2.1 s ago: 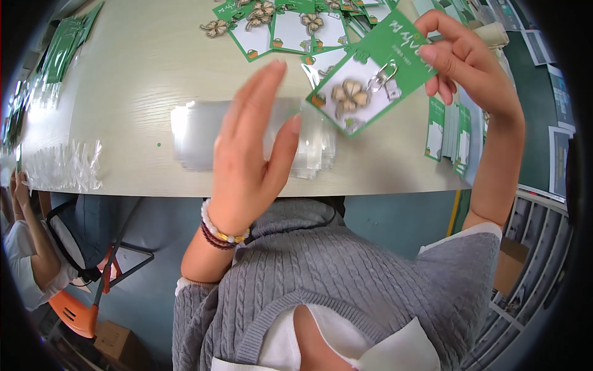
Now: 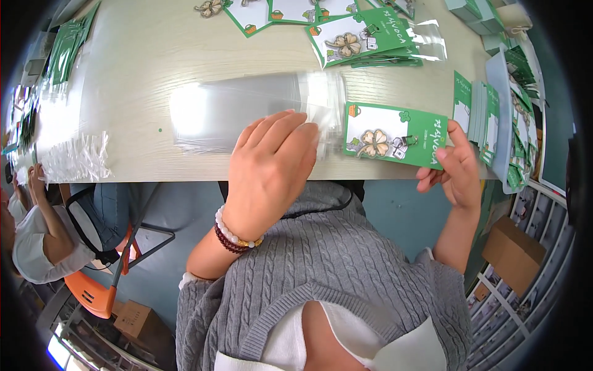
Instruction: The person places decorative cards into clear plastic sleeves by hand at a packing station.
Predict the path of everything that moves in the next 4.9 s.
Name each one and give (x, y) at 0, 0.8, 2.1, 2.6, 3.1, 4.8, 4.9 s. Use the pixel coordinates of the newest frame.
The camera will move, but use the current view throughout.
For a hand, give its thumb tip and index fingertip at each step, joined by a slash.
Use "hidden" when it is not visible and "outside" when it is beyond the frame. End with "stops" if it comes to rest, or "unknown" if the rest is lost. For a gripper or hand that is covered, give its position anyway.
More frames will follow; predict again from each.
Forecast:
green card with clover keychain: (396, 135) (396, 124) (347, 145) (363, 140) (400, 131) (346, 136) (346, 136)
clear plastic sleeve: (259, 113) (259, 113) (269, 115) (279, 108) (259, 114) stops
left hand: (305, 144)/(315, 126) (298, 122)/(300, 108) (324, 151)/(335, 126) (327, 158)/(339, 129) (300, 127)/(302, 101) (319, 122)/(312, 85) (319, 123)/(313, 86)
right hand: (438, 147)/(430, 121) (427, 166)/(442, 127) (387, 170)/(388, 122) (409, 160)/(404, 112) (442, 164)/(444, 122) (379, 168)/(384, 122) (379, 168)/(384, 122)

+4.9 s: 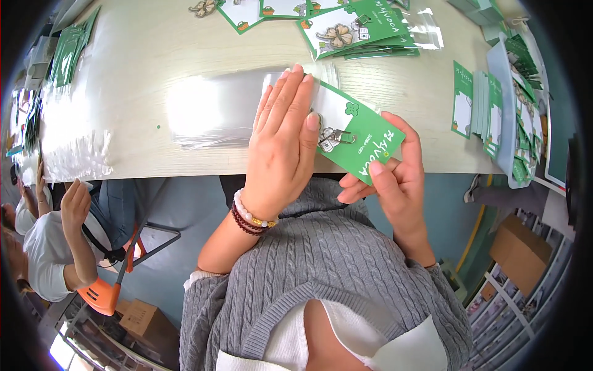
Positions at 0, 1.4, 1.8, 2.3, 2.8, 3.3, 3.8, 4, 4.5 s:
green card with clover keychain: (341, 128) hidden (340, 17) (335, 23) stops
clear plastic sleeve: (255, 107) hidden (353, 13) (347, 21) stops
green card with clover keychain: (284, 6) (284, 6) (284, 6) outside outside (365, 24) (374, 84) (363, 90) (337, 123)
left hand: (312, 115)/(306, 79) (356, 179)/(379, 130) (335, 163)/(347, 115) (318, 152)/(315, 120) (310, 135)/(312, 106) (286, 116)/(287, 100) (279, 109)/(279, 81) (286, 113)/(284, 80) (286, 109)/(282, 78)

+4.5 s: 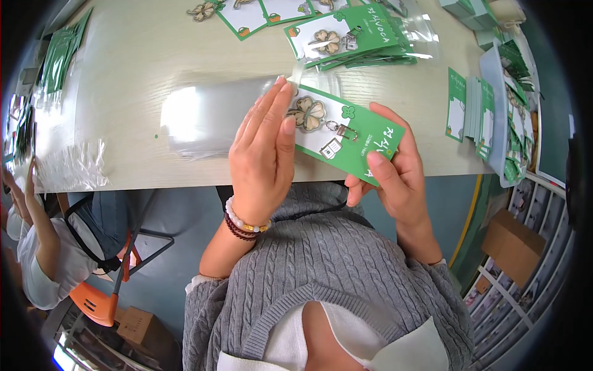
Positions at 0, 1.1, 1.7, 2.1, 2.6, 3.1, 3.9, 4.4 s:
green card with clover keychain: (339, 132) (301, 119) outside (345, 30) (339, 31) stops
clear plastic sleeve: (243, 113) (304, 121) (461, 2) (364, 25) (354, 28) stops
green card with clover keychain: hidden hidden outside outside outside outside outside (366, 29)
left hand: (290, 119)/(286, 87) (368, 182)/(376, 137) (314, 141)/(336, 106) (298, 136)/(304, 107) (305, 136)/(304, 112) (302, 140)/(302, 122) (273, 120)/(273, 100) (254, 104)/(257, 82)
right hand: (373, 151)/(371, 106) (353, 169)/(336, 127) (481, 37)/(468, 28) (397, 15)/(400, 24) outside outside outside (407, 10)/(378, 2)

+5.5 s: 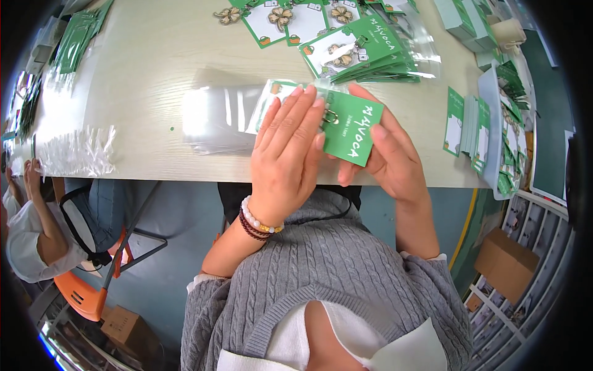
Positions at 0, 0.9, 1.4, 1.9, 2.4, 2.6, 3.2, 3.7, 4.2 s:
green card with clover keychain: (320, 121) (355, 55) (361, 48) (347, 49) stops
clear plastic sleeve: (264, 119) (368, 55) (374, 44) (359, 46) stops
green card with clover keychain: (306, 19) (306, 19) (306, 19) (302, 13) outside (362, 18) (412, 106) (401, 114) (390, 122)
clear plastic sleeve: hidden (264, 118) (264, 118) (264, 118) (263, 121) (259, 119) (250, 117) (253, 114) (260, 114)
left hand: (317, 134)/(320, 101) (361, 179)/(383, 148) (378, 111)/(358, 62) (294, 181)/(302, 137) (300, 155)/(302, 129) (293, 134)/(296, 111) (290, 135)/(293, 109) (276, 97)/(278, 73) (288, 134)/(288, 113)
right hand: (376, 122)/(351, 90) (422, 39)/(415, 46) (426, 0)/(427, 5) outside outside (409, 8)/(392, 2) (460, 126)/(454, 92) (446, 130)/(442, 96) (431, 135)/(425, 103)

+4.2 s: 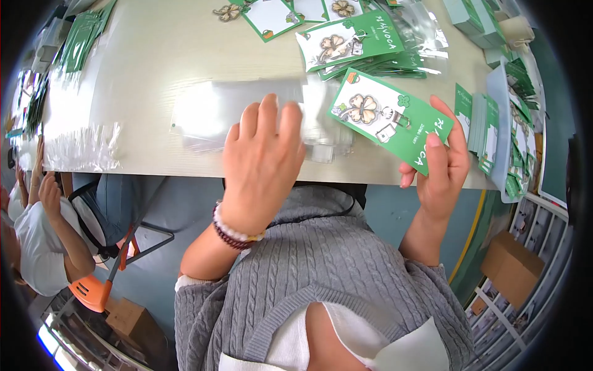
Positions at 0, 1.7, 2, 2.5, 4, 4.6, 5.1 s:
green card with clover keychain: (391, 119) (290, 123) (258, 121) (325, 22) (333, 45) stops
clear plastic sleeve: (259, 111) (270, 117) (260, 119) (346, 24) (346, 43) stops
green card with clover keychain: (267, 15) (267, 15) (267, 15) (267, 15) (274, 22) outside (271, 8)
left hand: (288, 132)/(286, 110) (360, 165)/(338, 83) (379, 178)/(382, 101) (368, 201)/(393, 139) (315, 159)/(303, 107) (285, 131)/(262, 81) (265, 53)/(276, 72)
right hand: (433, 132)/(428, 100) (346, 134)/(319, 115) (344, 135)/(331, 93) (400, 22)/(392, 35) (269, 8)/outside outside outside

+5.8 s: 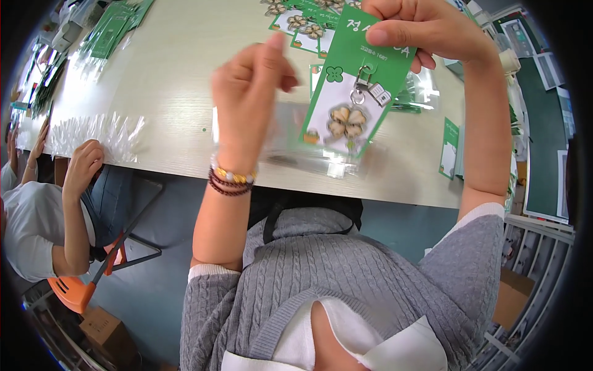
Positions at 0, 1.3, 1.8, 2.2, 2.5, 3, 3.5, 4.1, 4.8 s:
green card with clover keychain: (358, 85) (418, 104) (401, 151) (380, 146) (359, 149) (345, 154) (347, 154) (348, 149) (314, 141)
left hand: (282, 41)/(294, 66) (311, 158)/(317, 141) (321, 154)/(324, 143) (321, 140)/(324, 124) (320, 140)/(323, 117) (325, 149)/(330, 121) (324, 144)/(324, 113) (327, 151)/(331, 121) (341, 165)/(347, 128)
right hand: (367, 33)/(387, 51) (451, 102)/(442, 82) (435, 154)/(428, 132) (411, 159)/(411, 130) (385, 168)/(390, 135) (371, 168)/(372, 133) (373, 170)/(383, 138) (376, 164)/(374, 128) (360, 144)/(341, 134)

